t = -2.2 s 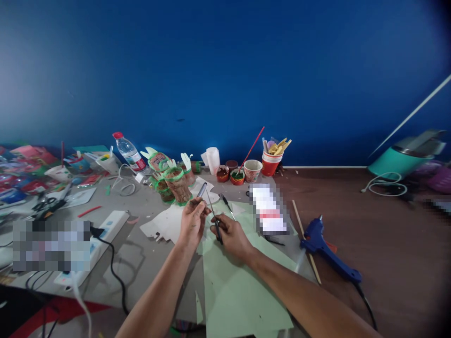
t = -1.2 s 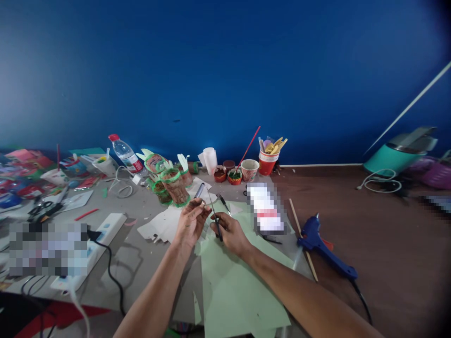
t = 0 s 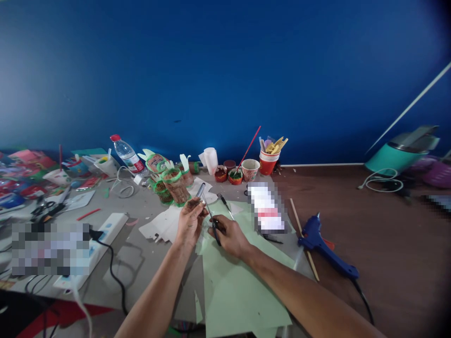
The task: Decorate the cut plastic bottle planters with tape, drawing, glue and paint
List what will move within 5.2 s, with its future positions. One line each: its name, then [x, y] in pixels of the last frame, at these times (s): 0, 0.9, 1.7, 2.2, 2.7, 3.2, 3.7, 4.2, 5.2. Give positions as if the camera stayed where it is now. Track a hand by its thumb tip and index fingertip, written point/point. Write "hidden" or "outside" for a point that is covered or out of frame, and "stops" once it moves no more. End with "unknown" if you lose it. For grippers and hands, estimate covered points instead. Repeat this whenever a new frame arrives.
black-handled scissors: [214, 223] [213, 223] [212, 224] [212, 225] [214, 226] [213, 225] [220, 216] [222, 209] [223, 213]
left hand: [205, 204]/[199, 200] [208, 204]/[204, 204] [207, 204]/[205, 208] [205, 203]/[204, 209] [204, 201]/[201, 207] [206, 203]/[204, 207] [203, 204]/[199, 206] [203, 204]/[200, 201] [185, 216]/[191, 215]
right hand: [210, 230]/[208, 224] [211, 229]/[209, 222] [210, 230]/[207, 224] [211, 230]/[207, 226] [210, 230]/[208, 225] [210, 230]/[208, 226] [217, 218]/[218, 211] [219, 217]/[220, 209] [224, 217]/[225, 208]

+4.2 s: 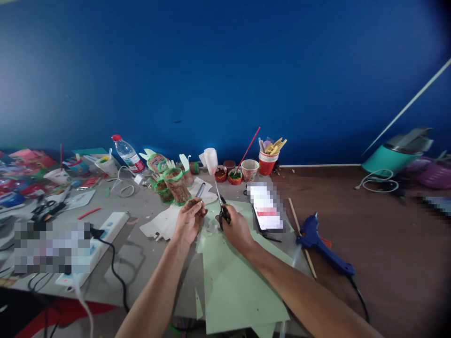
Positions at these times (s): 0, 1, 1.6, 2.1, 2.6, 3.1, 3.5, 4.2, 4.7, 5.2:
black-handled scissors: [222, 208] [225, 212] [222, 217] [216, 220] [214, 223] [214, 230] stops
tall brown bottle planter with green trim: [178, 188] [178, 188] [178, 188] [178, 188] [178, 188] [178, 188] [178, 188] [176, 188] [179, 224] [179, 220]
left hand: [204, 203]/[200, 200] [186, 215]/[192, 214] [175, 213]/[179, 211] [174, 217]/[179, 216] [177, 218]/[183, 218] [174, 219]/[181, 217] [174, 219]/[181, 218] [173, 219]/[177, 216] [169, 221]/[175, 209] [171, 218]/[177, 209]
right hand: [219, 216]/[220, 208] [223, 216]/[225, 208] [223, 220]/[222, 209] [222, 221]/[224, 221] [219, 223]/[223, 221] [210, 214]/[212, 208] [182, 189]/[188, 179] [173, 186]/[176, 178] [168, 215]/[173, 208] [248, 223]/[245, 216]

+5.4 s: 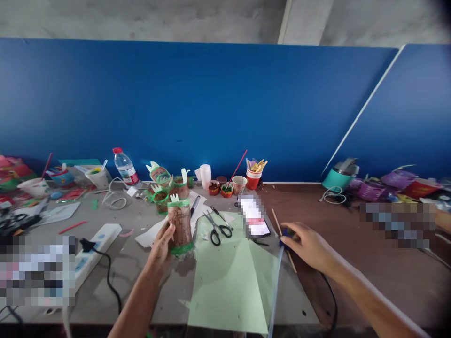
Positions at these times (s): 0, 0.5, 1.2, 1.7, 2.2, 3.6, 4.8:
blue hot glue gun: [288, 236] [293, 242] [312, 209] [242, 218] [228, 222] [221, 219] [220, 221]
tall brown bottle planter with green trim: [180, 226] [181, 227] [182, 229] [185, 229] [193, 217] [193, 222] [194, 222]
left hand: [177, 224]/[179, 217] [178, 224]/[181, 217] [177, 225]/[181, 218] [178, 226]/[184, 215] [188, 217]/[192, 205] [189, 219]/[193, 209] [191, 218]/[194, 209]
right hand: [282, 235]/[279, 226] [302, 254]/[297, 248] [307, 216]/[278, 214] [229, 234]/[226, 228] [219, 232]/[218, 226] [211, 226]/[215, 229] [210, 228]/[215, 232]

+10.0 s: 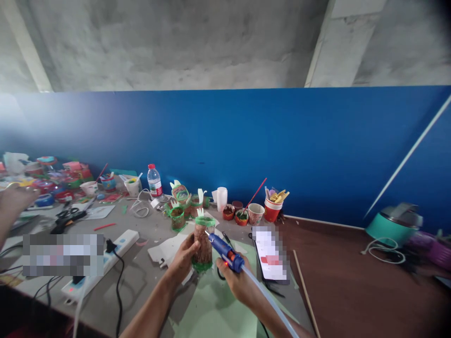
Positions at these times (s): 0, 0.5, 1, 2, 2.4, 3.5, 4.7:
blue hot glue gun: [226, 253] [227, 251] [229, 250] [230, 250] [236, 242] [310, 296] [303, 296]
tall brown bottle planter with green trim: [203, 244] [203, 244] [203, 244] [202, 243] [200, 242] [187, 231] [180, 228]
left hand: [200, 241]/[204, 230] [200, 242]/[204, 231] [200, 242]/[204, 231] [198, 241]/[204, 230] [194, 239]/[200, 231] [181, 232]/[187, 223] [173, 228]/[180, 223]
right hand: [216, 257]/[223, 267] [217, 255]/[224, 264] [219, 255]/[226, 265] [220, 255]/[228, 266] [226, 247]/[225, 249] [314, 310]/[310, 302] [197, 249]/[192, 247]

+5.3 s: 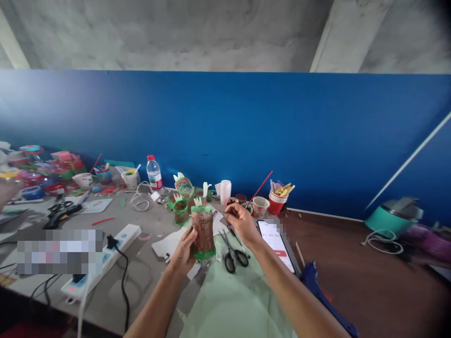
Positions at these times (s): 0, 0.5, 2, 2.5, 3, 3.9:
tall brown bottle planter with green trim: [203, 232] [211, 238] [216, 244] [216, 244] [213, 239] [177, 221]
small brown cutout piece: [226, 212] [224, 222] [221, 226] [222, 226] hidden hidden
left hand: [199, 230]/[201, 222] [208, 234]/[211, 225] [215, 239]/[218, 230] [215, 238]/[218, 229] [212, 235]/[216, 227] [170, 220]/[172, 218]
right hand: [225, 213]/[226, 213] [225, 223]/[227, 221] [226, 226]/[219, 228] [227, 227]/[223, 231] [234, 221]/[224, 221] [221, 235]/[212, 236]

